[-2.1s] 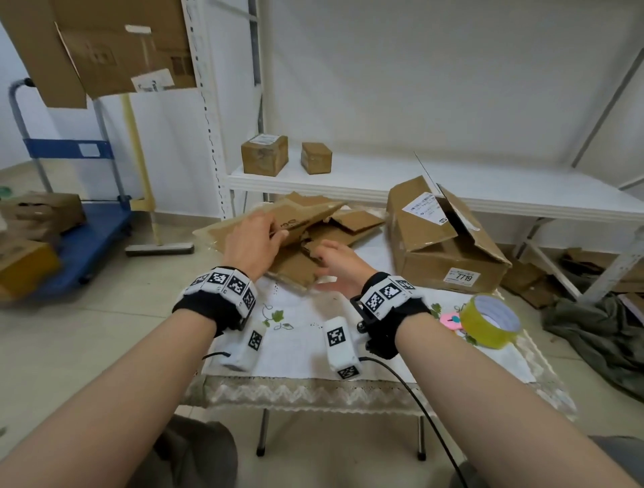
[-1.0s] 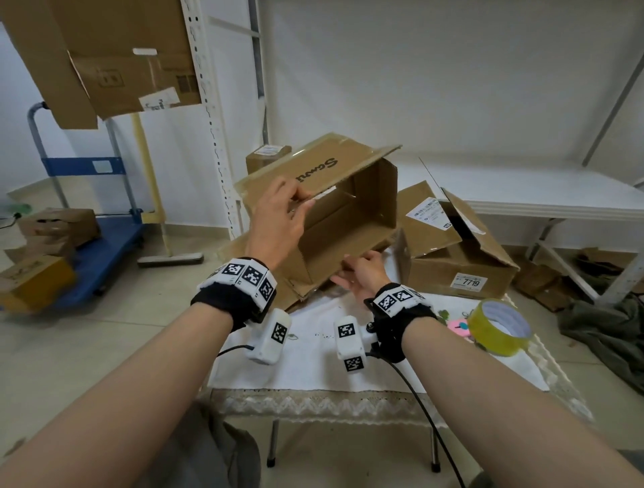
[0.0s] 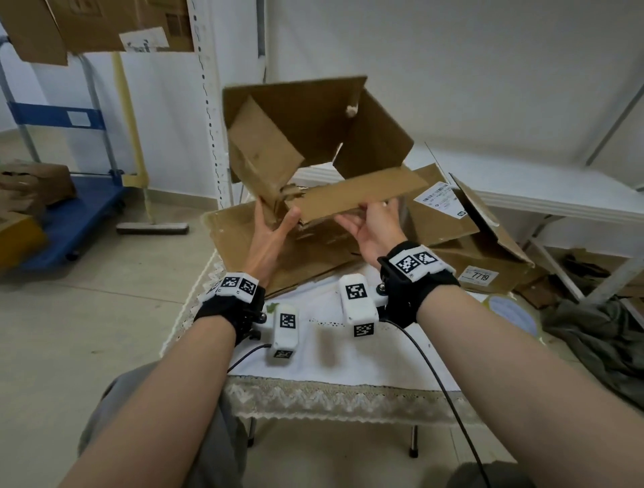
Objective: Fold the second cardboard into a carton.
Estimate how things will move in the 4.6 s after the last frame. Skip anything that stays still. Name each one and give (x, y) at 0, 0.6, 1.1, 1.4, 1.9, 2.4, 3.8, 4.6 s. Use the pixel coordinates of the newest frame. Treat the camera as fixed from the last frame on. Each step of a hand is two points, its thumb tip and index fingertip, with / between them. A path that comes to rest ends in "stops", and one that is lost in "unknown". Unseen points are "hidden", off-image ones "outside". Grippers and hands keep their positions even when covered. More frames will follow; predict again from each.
brown cardboard carton: (317, 156) (329, 191) (341, 199) (349, 229) (348, 226) (347, 232) (352, 265) (360, 262)
left hand: (304, 207)/(269, 188) (181, 187)/(209, 183) (245, 188)/(268, 225) (275, 192)/(298, 240) (306, 210)/(299, 155) (294, 211)/(262, 166) (316, 215)/(327, 196) (377, 290)/(352, 204)
right hand: (362, 199)/(380, 189) (418, 216)/(415, 204) (447, 212)/(435, 204) (439, 213)/(431, 210) (438, 190)/(427, 159) (441, 207)/(437, 191) (422, 198)/(433, 185) (432, 197)/(444, 192)

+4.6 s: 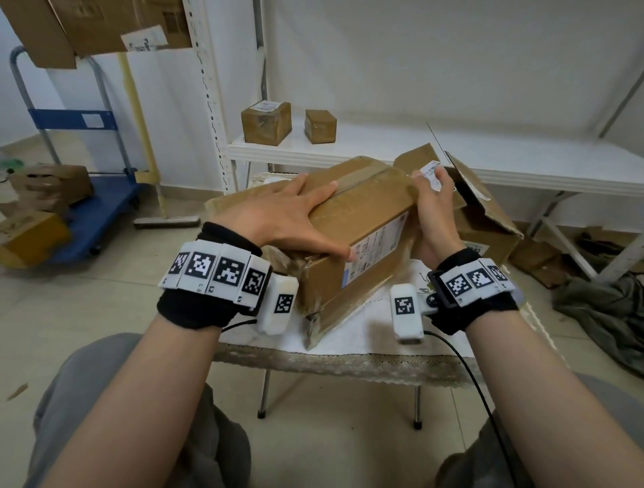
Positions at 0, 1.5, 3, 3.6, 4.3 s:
brown cardboard carton: (347, 236) (353, 179) (377, 245) (371, 250) (367, 255)
left hand: (355, 256)/(336, 182) (281, 181)/(301, 202) (328, 194)/(318, 170) (330, 261)/(334, 167) (324, 270)/(329, 242)
right hand: (415, 172)/(429, 168) (409, 183)/(401, 175) (430, 219)/(418, 191) (433, 234)/(411, 192) (418, 233)/(413, 223)

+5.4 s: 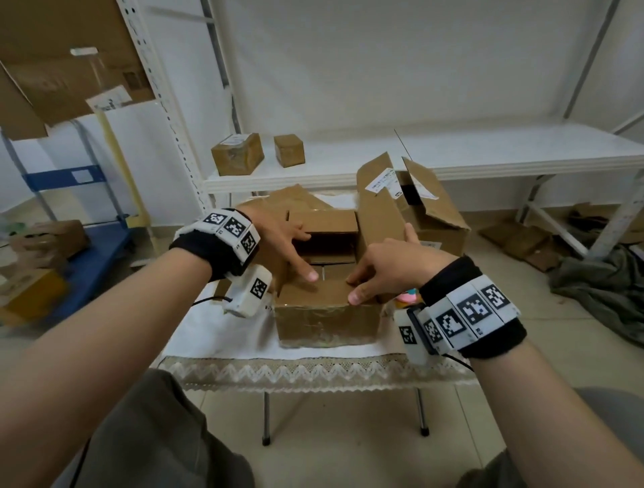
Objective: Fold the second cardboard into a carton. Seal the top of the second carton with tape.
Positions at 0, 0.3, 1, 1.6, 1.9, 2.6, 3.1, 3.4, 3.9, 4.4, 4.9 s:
yellow tape roll: (426, 287) (426, 287) hidden hidden (433, 292) (338, 220) (323, 225) (329, 223) (333, 224) stops
left hand: (318, 277)/(309, 236) (305, 295)/(307, 240) (300, 244)/(268, 198) (345, 278)/(340, 227) (341, 281)/(336, 231) (341, 277)/(331, 225) (336, 248)/(320, 206) (336, 240)/(326, 202) (339, 238)/(334, 203) (340, 249)/(337, 205) (335, 236)/(336, 207)
right hand: (342, 294)/(347, 282) (375, 209)/(366, 194) (332, 278)/(328, 245) (356, 250)/(353, 229) (411, 268)/(421, 267) (357, 229)/(360, 206) (340, 240)/(344, 220) (338, 236)/(347, 217) (338, 227)/(350, 211) (350, 201)/(354, 202) (345, 206)/(356, 194)

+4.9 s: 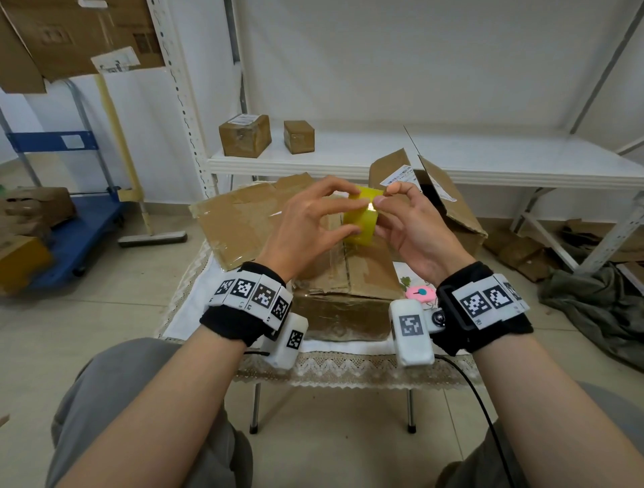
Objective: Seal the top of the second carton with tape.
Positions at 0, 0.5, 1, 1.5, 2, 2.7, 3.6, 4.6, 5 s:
yellow tape roll: (364, 215) (344, 221) (341, 224) (345, 210) (354, 229) (349, 237) (350, 235) (361, 231) (363, 246)
left hand: (360, 230)/(364, 199) (352, 226)/(347, 189) (350, 226)/(346, 192) (345, 202)/(332, 199) (354, 215)/(345, 193) (348, 219)/(329, 208) (347, 219)/(326, 212) (337, 203)/(344, 196) (332, 229)/(333, 224)
right hand: (373, 199)/(385, 188) (355, 213)/(365, 199) (353, 207)/(361, 200) (338, 233)/(351, 200) (357, 203)/(359, 188) (350, 208)/(355, 197) (352, 205)/(358, 197) (364, 199)/(371, 190) (355, 213)/(359, 201)

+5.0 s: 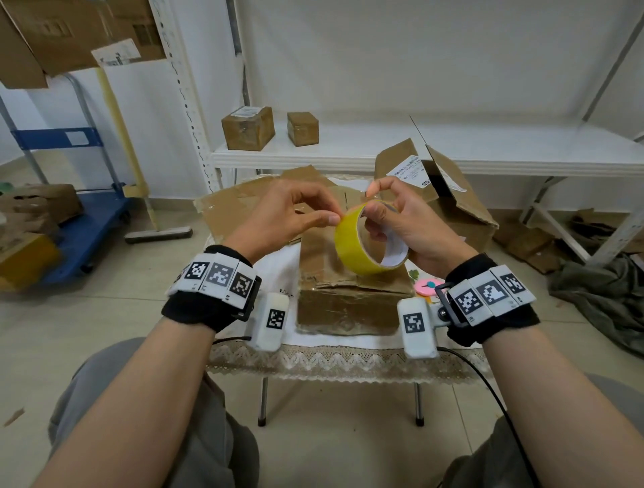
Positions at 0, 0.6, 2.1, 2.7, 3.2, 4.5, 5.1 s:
yellow tape roll: (370, 238) (375, 227) (371, 236) (368, 249) (369, 255) (379, 218) (375, 228)
left hand: (338, 221)/(340, 216) (342, 209)/(346, 207) (366, 248)/(341, 229) (339, 230)/(343, 225) (335, 241)/(337, 239) (309, 196)/(310, 194) (353, 231)/(343, 217)
right hand: (363, 204)/(367, 192) (380, 187)/(379, 186) (374, 200)/(371, 203) (360, 212)/(364, 213) (356, 220)/(359, 217) (389, 191)/(372, 200) (382, 196)/(370, 206)

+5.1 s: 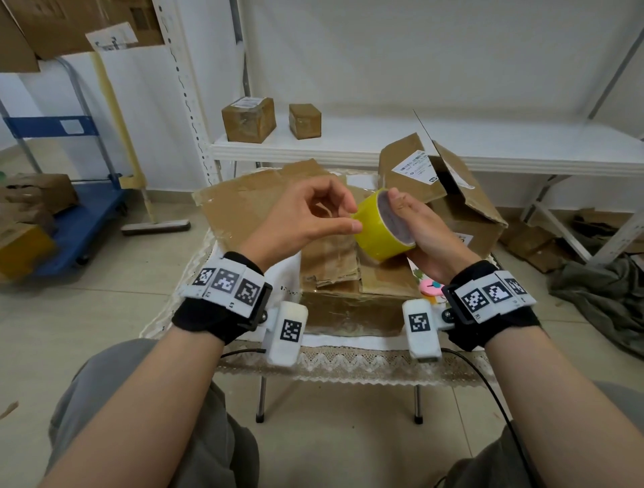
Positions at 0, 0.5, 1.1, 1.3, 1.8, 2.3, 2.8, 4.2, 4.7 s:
yellow tape roll: (383, 225) (382, 229) (377, 238) (379, 238) (379, 238) (380, 236) (380, 236) (377, 249) (376, 247)
left hand: (361, 228)/(351, 213) (370, 240)/(375, 193) (382, 246)/(367, 206) (382, 244)/(366, 206) (385, 244)/(371, 204) (383, 235)/(372, 203) (388, 240)/(376, 199) (353, 222)/(359, 215) (346, 230)/(345, 226)
right hand: (390, 192)/(377, 202) (389, 193)/(379, 201) (379, 199)/(375, 208) (381, 198)/(378, 206) (382, 199)/(376, 207) (382, 199)/(378, 206) (384, 199)/(378, 207) (370, 211)/(367, 210) (370, 210)/(367, 212)

